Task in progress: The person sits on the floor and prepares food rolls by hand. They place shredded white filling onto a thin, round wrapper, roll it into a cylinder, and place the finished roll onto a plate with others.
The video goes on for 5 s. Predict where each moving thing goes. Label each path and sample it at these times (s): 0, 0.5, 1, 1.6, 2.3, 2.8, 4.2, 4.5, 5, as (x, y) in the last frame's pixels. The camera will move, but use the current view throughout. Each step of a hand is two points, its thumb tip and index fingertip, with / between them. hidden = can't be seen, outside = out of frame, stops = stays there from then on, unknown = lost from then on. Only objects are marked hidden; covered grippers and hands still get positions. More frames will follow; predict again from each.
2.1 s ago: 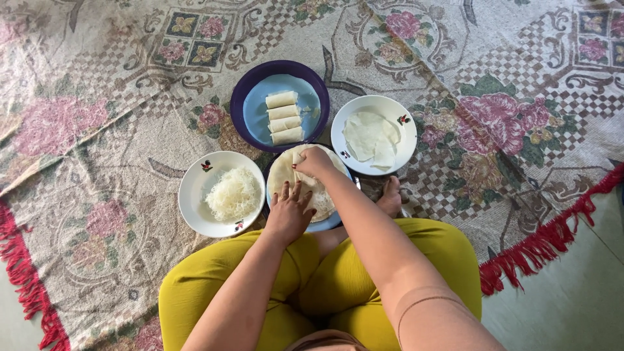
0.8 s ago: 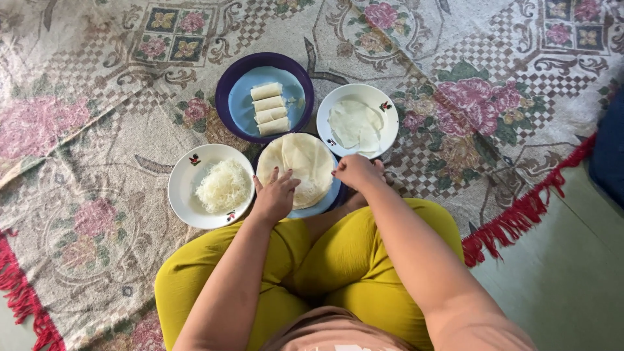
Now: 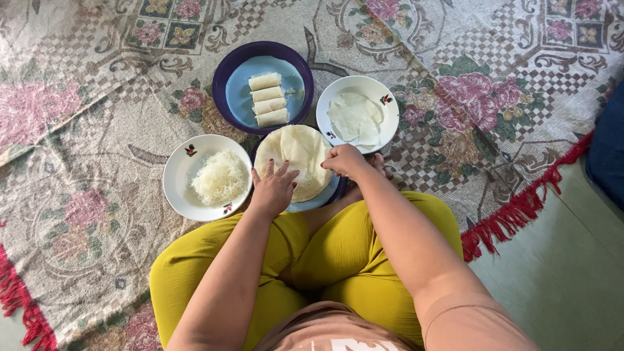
left hand: (294, 183)/(299, 174) (295, 184)/(289, 164) (297, 182)/(297, 171) (300, 182)/(296, 172) (302, 182)/(298, 171) (301, 182)/(299, 174) (290, 197)/(299, 175) (295, 179)/(298, 174) (294, 169)/(291, 167)
right hand: (325, 165)/(329, 167) (295, 173)/(298, 173) (305, 166)/(292, 161) (311, 151)/(298, 141) (293, 153)/(297, 140) (298, 149)/(302, 143) (310, 177)/(309, 180) (311, 169)/(309, 172) (309, 166)/(308, 166)

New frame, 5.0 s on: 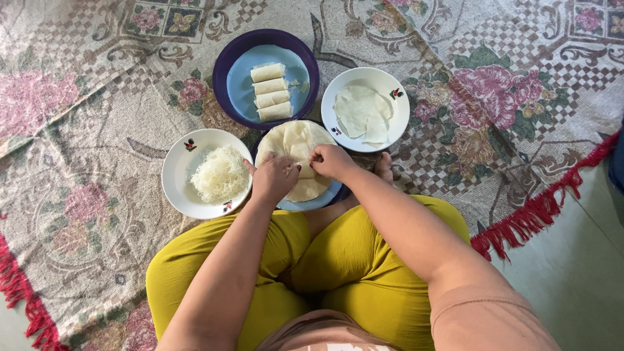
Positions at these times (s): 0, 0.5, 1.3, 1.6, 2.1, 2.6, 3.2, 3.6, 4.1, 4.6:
left hand: (296, 167)/(293, 164) (290, 167)/(295, 164) (298, 180)/(295, 164) (300, 183)/(298, 171) (297, 171)/(294, 167) (295, 163)/(293, 159) (297, 176)/(297, 160) (298, 170)/(298, 158) (299, 173)/(300, 164) (295, 161)/(291, 160)

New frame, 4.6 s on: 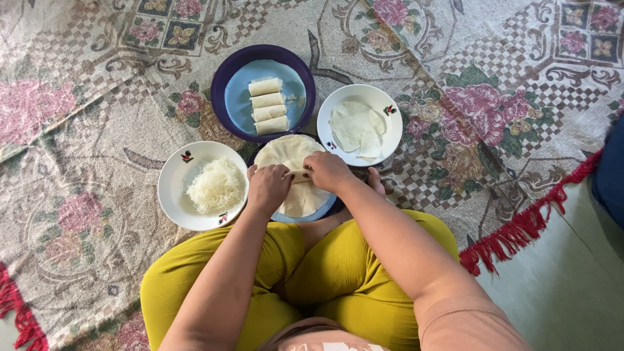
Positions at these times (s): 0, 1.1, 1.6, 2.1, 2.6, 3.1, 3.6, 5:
thin spring roll wrapper with white filling: (298, 175) (294, 165) (297, 167) (301, 172) (294, 166) (280, 142) (271, 127) (268, 122)
left hand: (290, 174)/(287, 173) (294, 174)/(285, 162) (299, 180)/(291, 162) (299, 180)/(296, 161) (289, 173)/(290, 161) (272, 147)/(278, 139) (262, 125)/(267, 122) (244, 142)/(251, 117)
right hand: (304, 172)/(306, 169) (301, 165)/(298, 157) (303, 169)/(300, 160) (300, 177)/(303, 170) (297, 168)/(298, 159) (284, 143)/(285, 136) (277, 124)/(278, 122) (332, 196)/(319, 187)

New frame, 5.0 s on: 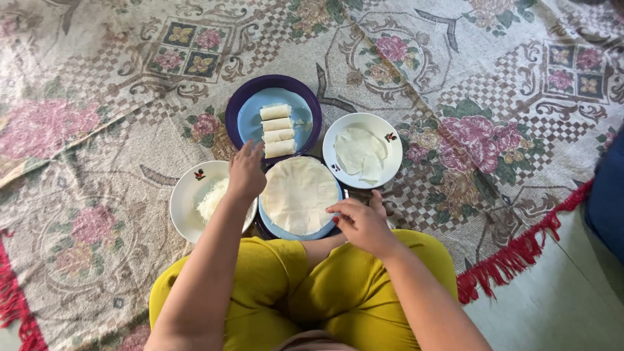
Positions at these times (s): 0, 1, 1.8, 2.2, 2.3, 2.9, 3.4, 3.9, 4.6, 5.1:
thin spring roll wrapper with white filling: (280, 148) (280, 148) (280, 148) (272, 145) (271, 147) (273, 148) (264, 147) (267, 137) (272, 147) (273, 147)
left hand: (254, 165)/(262, 143) (229, 197)/(222, 192) (255, 166)/(256, 165) (249, 154)/(257, 159) (245, 153)/(255, 157) (250, 145)/(260, 152) (248, 144)/(255, 148) (264, 143)/(261, 140) (268, 154)/(261, 142) (260, 159)/(267, 147)
right hand: (339, 222)/(327, 212) (341, 205)/(340, 202) (301, 168)/(301, 163) (276, 146)/(277, 141) (279, 148)/(278, 144) (278, 153)/(277, 147) (268, 151)/(266, 145) (258, 150)/(260, 126) (276, 148)/(274, 141) (282, 144)/(282, 141)

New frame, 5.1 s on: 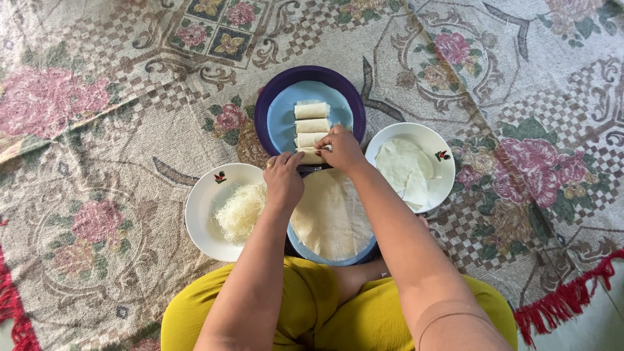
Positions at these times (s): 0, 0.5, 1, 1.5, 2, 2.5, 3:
left hand: (294, 167)/(302, 154) (288, 170)/(295, 152) (259, 216)/(253, 213) (261, 215)/(266, 208) (262, 207)/(264, 207) (251, 215)/(250, 208) (333, 233)/(340, 227)
right hand: (318, 150)/(318, 147) (341, 158)/(333, 150) (360, 285)/(340, 272) (360, 234)/(352, 223) (363, 225)/(360, 214) (360, 222)/(358, 212) (365, 215)/(357, 211)

